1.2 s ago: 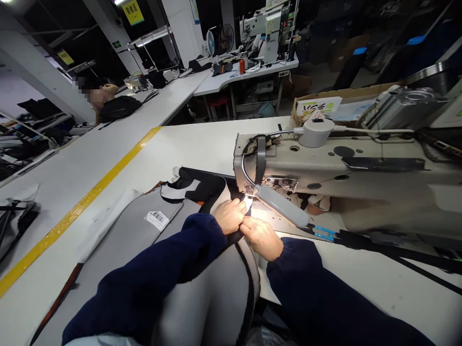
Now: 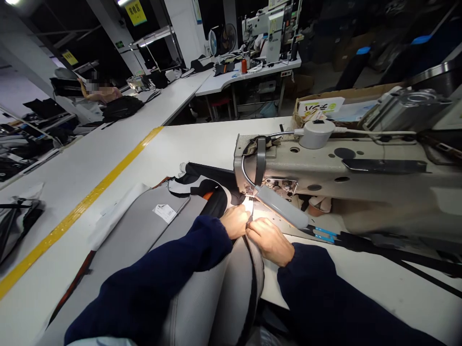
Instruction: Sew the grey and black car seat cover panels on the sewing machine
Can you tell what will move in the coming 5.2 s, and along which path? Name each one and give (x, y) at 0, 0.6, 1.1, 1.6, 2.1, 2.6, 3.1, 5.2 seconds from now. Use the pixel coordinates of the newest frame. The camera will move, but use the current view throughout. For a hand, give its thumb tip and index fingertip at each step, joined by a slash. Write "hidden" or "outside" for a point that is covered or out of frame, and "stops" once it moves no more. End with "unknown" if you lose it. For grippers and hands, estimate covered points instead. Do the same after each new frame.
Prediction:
grey and black car seat cover: (166, 238) (168, 236) (169, 225) (173, 234) (157, 222) (146, 215) (160, 227) (161, 222)
left hand: (246, 222)/(245, 220) (245, 225)/(239, 228) (240, 214)/(238, 218) (173, 260)/(181, 243) (234, 233)/(231, 220) (207, 226)/(211, 222) (239, 255)/(236, 256) (204, 229)/(199, 228)
right hand: (254, 232)/(247, 236) (253, 235)/(247, 233) (255, 220)/(249, 214) (256, 233)/(249, 218) (238, 274)/(224, 254) (224, 280)/(229, 242) (240, 240)/(239, 233) unknown

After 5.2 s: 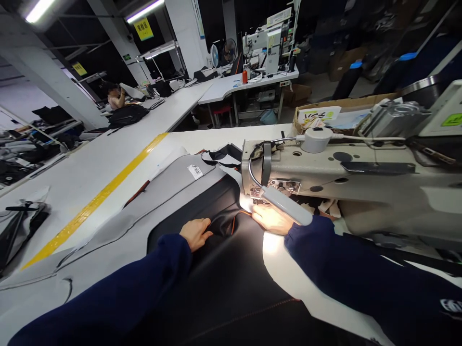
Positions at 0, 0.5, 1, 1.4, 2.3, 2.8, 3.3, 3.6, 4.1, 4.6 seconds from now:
grey and black car seat cover: (170, 223) (168, 212) (170, 216) (171, 215) (170, 214) (170, 214) (168, 215) (169, 216) (168, 214) (167, 210)
left hand: (210, 231)/(205, 229) (223, 220)/(230, 217) (246, 220)/(240, 222) (249, 214)/(251, 211) (252, 211)/(253, 211) (252, 209)/(252, 209) (253, 215)/(255, 212) (251, 217)/(255, 208) (245, 213)/(251, 207) (241, 194)/(245, 195)

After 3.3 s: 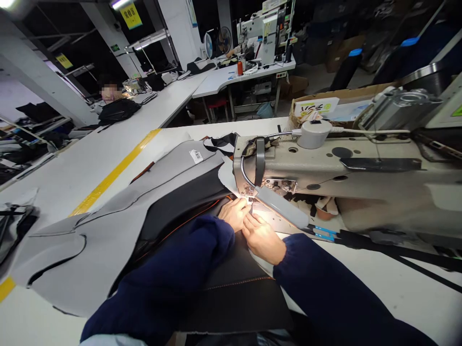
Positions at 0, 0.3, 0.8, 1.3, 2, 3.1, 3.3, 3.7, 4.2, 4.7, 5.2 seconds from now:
grey and black car seat cover: (159, 217) (160, 218) (158, 216) (157, 213) (152, 211) (154, 208) (156, 214) (156, 214) (157, 213) (159, 214) (161, 216)
left hand: (248, 213)/(250, 210) (246, 215)/(251, 206) (239, 212)/(246, 205) (236, 191)/(240, 193) (202, 210)/(204, 210) (234, 212)/(233, 210) (235, 225)/(236, 226) (237, 215)/(239, 215) (234, 215)/(239, 217) (245, 216)/(245, 217) (249, 212)/(247, 215)
right hand: (248, 230)/(243, 223) (283, 204)/(283, 201) (275, 210)/(276, 200) (221, 312)/(222, 263) (210, 281)/(210, 259) (210, 288)/(211, 263) (213, 289)/(213, 273) (212, 286)/(211, 264) (212, 274)/(209, 253) (222, 264)/(221, 266) (234, 264)/(230, 261)

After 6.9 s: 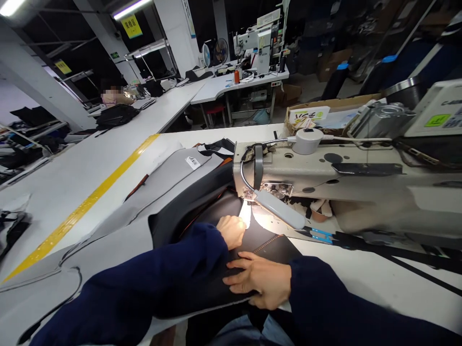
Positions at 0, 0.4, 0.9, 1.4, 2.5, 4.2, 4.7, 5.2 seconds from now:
grey and black car seat cover: (162, 219) (163, 219) (163, 215) (165, 213) (168, 201) stops
left hand: (243, 230)/(241, 232) (244, 230)/(243, 232) (248, 231)/(248, 225) (243, 217)/(246, 219) (246, 218)/(246, 222) (247, 216)/(244, 216) stops
right hand: (251, 302)/(229, 296) (236, 295)/(217, 279) unknown

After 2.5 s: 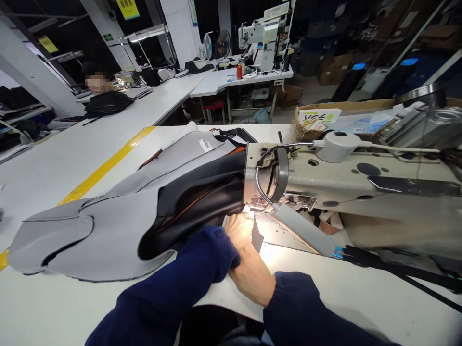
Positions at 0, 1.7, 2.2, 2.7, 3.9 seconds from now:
grey and black car seat cover: (162, 204) (162, 202) (162, 199) (162, 200) (120, 240)
left hand: (249, 226)/(248, 229) (250, 223)/(246, 222) (249, 219)/(249, 219) (247, 220)/(248, 221) (89, 294)/(89, 313)
right hand: (228, 254)/(219, 243) (234, 263)/(231, 243) (223, 242)/(217, 230) (222, 237)/(217, 218) (226, 256)/(221, 238)

